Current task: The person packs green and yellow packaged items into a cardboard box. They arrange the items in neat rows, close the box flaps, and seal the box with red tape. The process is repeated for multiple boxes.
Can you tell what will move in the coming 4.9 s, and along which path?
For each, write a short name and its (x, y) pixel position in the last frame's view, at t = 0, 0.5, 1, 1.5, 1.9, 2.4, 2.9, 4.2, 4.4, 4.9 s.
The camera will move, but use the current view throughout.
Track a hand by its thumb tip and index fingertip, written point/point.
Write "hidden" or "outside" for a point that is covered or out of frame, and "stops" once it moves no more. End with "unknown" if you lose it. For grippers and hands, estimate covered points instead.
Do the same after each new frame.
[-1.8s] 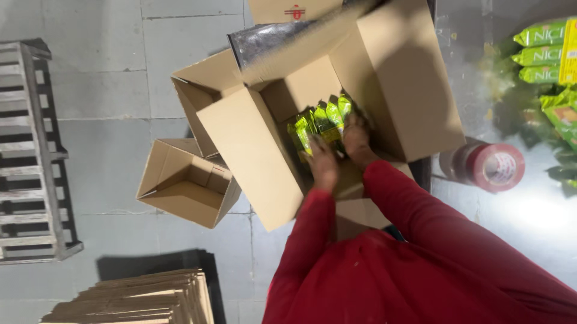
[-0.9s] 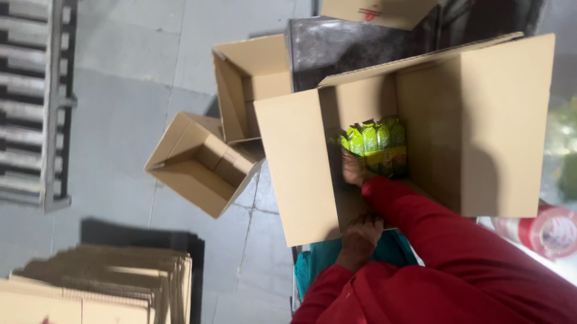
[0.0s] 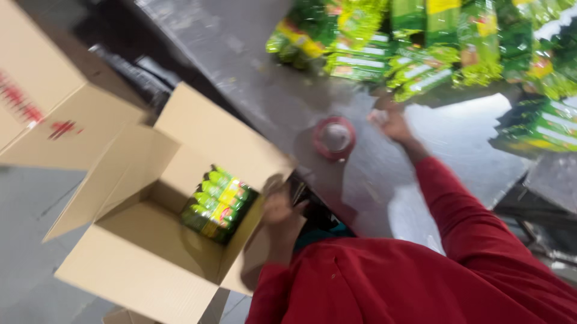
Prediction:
open cardboard box: (180, 216) (157, 226) stops
green biscuit bundle with yellow band: (419, 72) (419, 72) (398, 128) (383, 168) (358, 189) (340, 158) (347, 176) (160, 218) (167, 211) (184, 216)
green biscuit bundle with yellow band: hidden (448, 45) (446, 101) (424, 138) (426, 143) (412, 143) (399, 191) (147, 200) (148, 199) (167, 207)
left hand: (303, 206)/(284, 190) (367, 125)/(363, 98) (376, 154)/(378, 138) (364, 204)/(369, 158) (344, 166)/(343, 177) (357, 178)/(327, 147) (347, 178)/(318, 152) (155, 229)/(140, 233) (158, 220)/(147, 225) (157, 224)/(149, 228)
right hand: (371, 117)/(374, 98) (448, 47)/(472, 20) (417, 140)/(451, 105) (413, 168)/(418, 132) (394, 206)/(390, 168) (391, 144)/(404, 129) (402, 191)/(418, 186) (167, 205)/(164, 177) (166, 203)/(159, 178) (172, 204)/(169, 186)

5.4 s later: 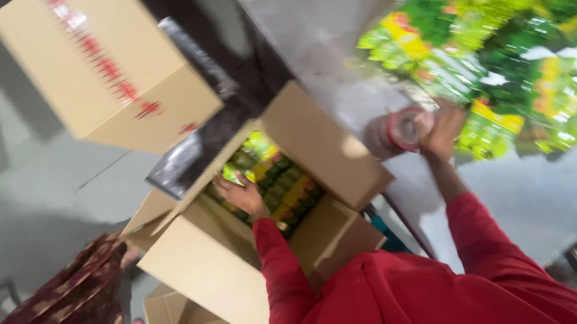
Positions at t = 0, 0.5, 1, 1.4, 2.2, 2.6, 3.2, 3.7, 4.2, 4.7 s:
green biscuit bundle with yellow band: (237, 171) (227, 159) stops
green biscuit bundle with yellow band: (489, 131) (466, 168) (471, 210) (493, 223) (267, 157) (279, 177) (276, 177) (281, 183) (296, 167) (296, 167)
green biscuit bundle with yellow band: (552, 99) (552, 99) (526, 100) (494, 182) (226, 208) (252, 205) (246, 205) (249, 206) (259, 199) (274, 184)
green biscuit bundle with yellow band: (448, 76) (448, 76) (448, 76) (448, 76) (448, 76) (448, 76) (448, 76) (448, 76) (448, 76) (473, 90)
left hand: (236, 166)/(217, 170) (440, 163)/(442, 139) (481, 125)/(499, 77) (471, 174)/(446, 143) (254, 196)/(204, 211) (269, 207)/(239, 206) (267, 187)/(257, 171) (267, 197)/(251, 175) (276, 189)/(257, 174) (427, 139)/(434, 98)
right hand: (413, 123)/(434, 107) (429, 208)/(448, 178) (467, 236)/(462, 202) (506, 238)/(508, 237) (288, 175)/(300, 131) (289, 180)/(279, 159) (290, 189)/(281, 166) (292, 186)/(289, 163) (336, 140)/(347, 115) (440, 130)/(469, 100)

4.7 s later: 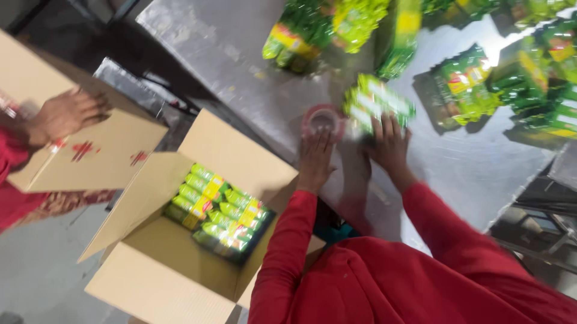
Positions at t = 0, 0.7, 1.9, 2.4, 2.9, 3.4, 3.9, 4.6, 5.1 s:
green biscuit bundle with yellow band: (377, 106) (409, 160) (378, 169) (304, 235) (158, 243) (164, 232) (187, 219) (154, 207) (154, 207)
green biscuit bundle with yellow band: (462, 87) (462, 87) (424, 181) (394, 172) (167, 207) (180, 205) (185, 209) (173, 186) (173, 186)
green biscuit bundle with yellow band: (398, 36) (398, 36) (398, 36) (398, 36) hidden hidden hidden (400, 44) (394, 122)
green biscuit bundle with yellow band: (521, 74) (521, 74) (521, 74) (521, 74) (521, 74) (521, 74) (521, 74) (521, 74) (493, 74)
left hand: (338, 166)/(330, 131) (413, 174)/(385, 145) (374, 173)/(356, 145) (305, 263)/(273, 231) (179, 247)/(148, 258) (180, 237)/(156, 228) (187, 222)/(166, 223) (296, 158)/(281, 141) (383, 163)/(380, 116)
right hand: (362, 147)/(375, 117) (414, 181)/(417, 150) (429, 192)/(441, 183) (394, 204)/(387, 168) (184, 217)/(184, 187) (194, 204)/(183, 183) (190, 204)/(186, 184) (377, 68)/(419, 44) (442, 86)/(479, 72)

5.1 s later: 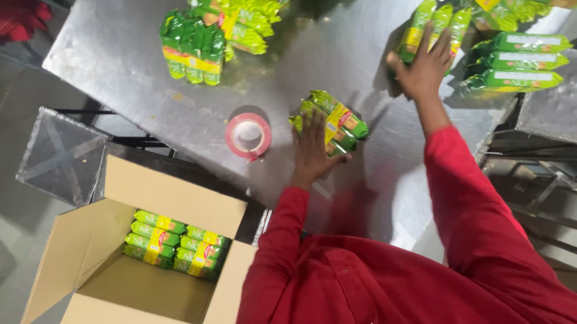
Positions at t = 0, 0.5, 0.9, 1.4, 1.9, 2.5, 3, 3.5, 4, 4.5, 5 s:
green biscuit bundle with yellow band: (331, 123) (334, 134) (340, 164) (125, 294) (196, 276) (206, 262) (205, 267) stops
green biscuit bundle with yellow band: (433, 34) (404, 86) (394, 157) (219, 200) (199, 250) (213, 242) stops
green biscuit bundle with yellow band: (516, 63) (516, 63) (516, 63) hidden hidden hidden (504, 47) (389, 115) (378, 139) (327, 92) (317, 97)
double bundle of green biscuit packs: hidden hidden hidden hidden hidden hidden (496, 2) (496, 2) (524, 28) (444, 124) (407, 172)
left hand: (344, 158)/(325, 115) (326, 148)/(356, 134) (336, 167)/(314, 152) (171, 291)/(136, 288) (213, 274)/(191, 275) (217, 262)/(197, 265) (294, 169)/(276, 151) (405, 165)/(389, 119) (392, 167)/(394, 134) (370, 111)/(342, 83) (389, 165)/(369, 149)
right hand: (388, 60)/(424, 33) (397, 109)/(406, 81) (404, 156)/(413, 142) (248, 225)/(241, 187) (218, 242)/(195, 234) (236, 282)/(216, 277) (534, 37)/(567, 15) (419, 113)/(417, 103) (509, 20)/(533, 14) (428, 159)/(435, 128) (427, 188)/(444, 183)

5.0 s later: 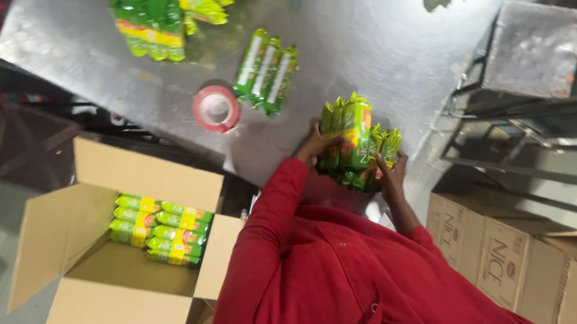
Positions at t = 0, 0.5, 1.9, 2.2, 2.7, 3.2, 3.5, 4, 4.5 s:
green biscuit bundle with yellow band: (266, 71) (266, 71) (266, 71) (266, 71) (317, 103) (367, 130) (400, 125) (389, 107) (385, 133)
double bundle of green biscuit packs: (358, 144) (199, 248) (124, 233) (121, 216) (107, 236) stops
green biscuit bundle with yellow band: (149, 30) (149, 30) (149, 30) (149, 30) (149, 30) (140, 17) (134, 17) (332, 113) (311, 153)
left hand: (344, 137)/(327, 122) (235, 260)/(201, 242) (138, 235)/(120, 240) (125, 231)/(103, 238) (170, 102)/(113, 82) outside (148, 44)/(100, 22) (307, 116)/(271, 96) (296, 174)/(272, 137)
right hand: (379, 157)/(395, 151) (263, 197)/(263, 168) (135, 214)/(116, 206) (121, 218)/(97, 212) (311, 137)/(311, 108) (338, 167)/(347, 132) (403, 153)/(428, 125) (397, 109)/(396, 110) (376, 152)/(377, 130)

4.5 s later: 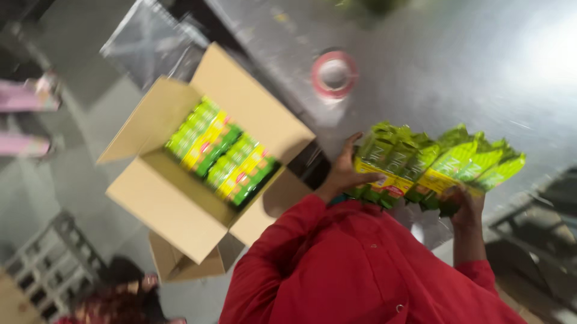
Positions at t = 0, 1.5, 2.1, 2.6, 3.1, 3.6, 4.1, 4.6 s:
green biscuit bundle with yellow band: (469, 171) (256, 178) stops
green biscuit bundle with yellow band: (394, 165) (215, 209) hidden hidden hidden (245, 203) stops
green biscuit bundle with yellow band: hidden hidden outside (470, 108) (470, 108) (396, 133) (375, 163) (370, 154)
green biscuit bundle with yellow band: hidden hidden hidden hidden hidden (465, 87) (463, 163) (458, 187)
stacked green biscuit bundles: hidden hidden hidden hidden hidden (550, 53) (519, 101) (519, 101)
left hand: (376, 178)/(361, 139) (236, 180)/(209, 178) (395, 100)/(393, 77) (399, 105)/(395, 80) (396, 95)/(388, 73) (430, 147)/(446, 97) (400, 173)/(400, 125) (396, 152)/(372, 121)
right hand: (455, 185)/(461, 166) (297, 173)/(290, 153) (576, 48)/outside (519, 73)/(531, 66) unknown

